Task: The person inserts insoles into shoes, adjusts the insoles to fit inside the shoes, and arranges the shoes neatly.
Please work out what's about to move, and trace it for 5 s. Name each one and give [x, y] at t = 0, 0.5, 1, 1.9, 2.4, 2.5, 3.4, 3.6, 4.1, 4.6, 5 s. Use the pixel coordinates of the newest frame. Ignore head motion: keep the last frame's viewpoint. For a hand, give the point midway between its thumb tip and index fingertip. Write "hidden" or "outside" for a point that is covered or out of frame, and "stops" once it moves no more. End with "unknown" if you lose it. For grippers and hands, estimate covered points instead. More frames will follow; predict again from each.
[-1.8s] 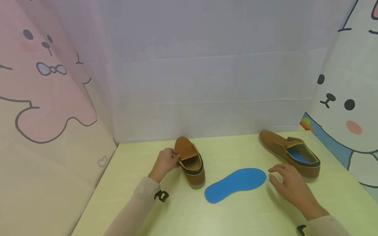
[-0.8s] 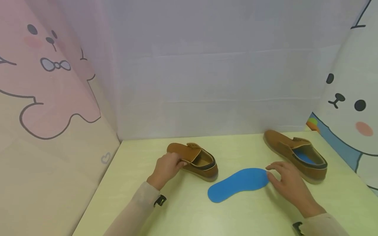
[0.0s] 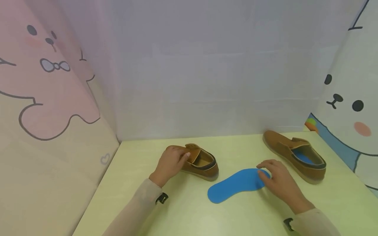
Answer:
left hand: [187, 158] [193, 161] [183, 147] [181, 153] [182, 156] [184, 155] [182, 156] [184, 158] [183, 159] [185, 162] [185, 162]
right hand: [257, 170] [250, 167] [233, 161] [194, 146] [195, 145] [196, 144] [196, 145] [196, 145] [197, 144] stops

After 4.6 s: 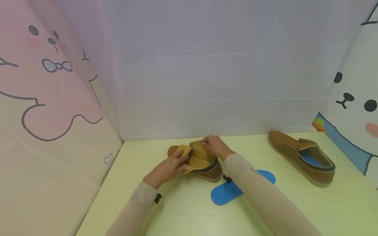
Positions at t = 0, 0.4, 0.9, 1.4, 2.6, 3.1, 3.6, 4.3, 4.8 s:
blue insole: [237, 187] [237, 187] [237, 187] [237, 187] [241, 185] [244, 180] [242, 176] stops
right hand: [201, 143] [202, 143] [202, 147] [230, 149] [237, 187] [242, 181] [239, 175] [239, 163] [241, 170]

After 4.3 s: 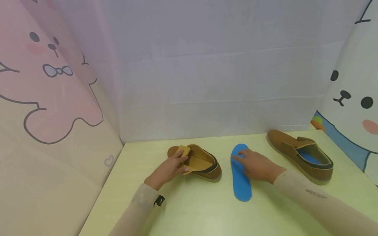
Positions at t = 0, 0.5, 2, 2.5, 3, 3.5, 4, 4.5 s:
blue insole: [240, 172] [241, 172] [244, 165] [243, 164] [244, 157] [235, 151] [225, 158] [215, 159]
right hand: [238, 163] [240, 169] [240, 168] [239, 166] [240, 157] [228, 151] [218, 159] [209, 164]

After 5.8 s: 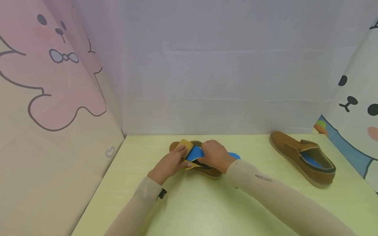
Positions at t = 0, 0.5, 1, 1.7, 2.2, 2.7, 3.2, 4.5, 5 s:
blue insole: [207, 155] [203, 155] [201, 155] [199, 155] [196, 155] [195, 155] [195, 155] [213, 154] [212, 155]
right hand: [202, 160] [198, 159] [197, 159] [195, 158] [192, 159] [191, 159] [193, 158] [190, 155] [188, 155]

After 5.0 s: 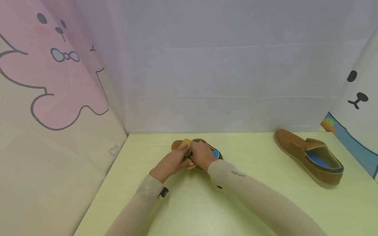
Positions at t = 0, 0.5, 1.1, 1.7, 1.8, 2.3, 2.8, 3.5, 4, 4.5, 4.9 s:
blue insole: [215, 153] [194, 156] [195, 156] stops
right hand: [191, 154] [193, 157] [199, 159] [201, 162] [202, 163] [206, 163] [204, 164] [204, 164] [210, 162] stops

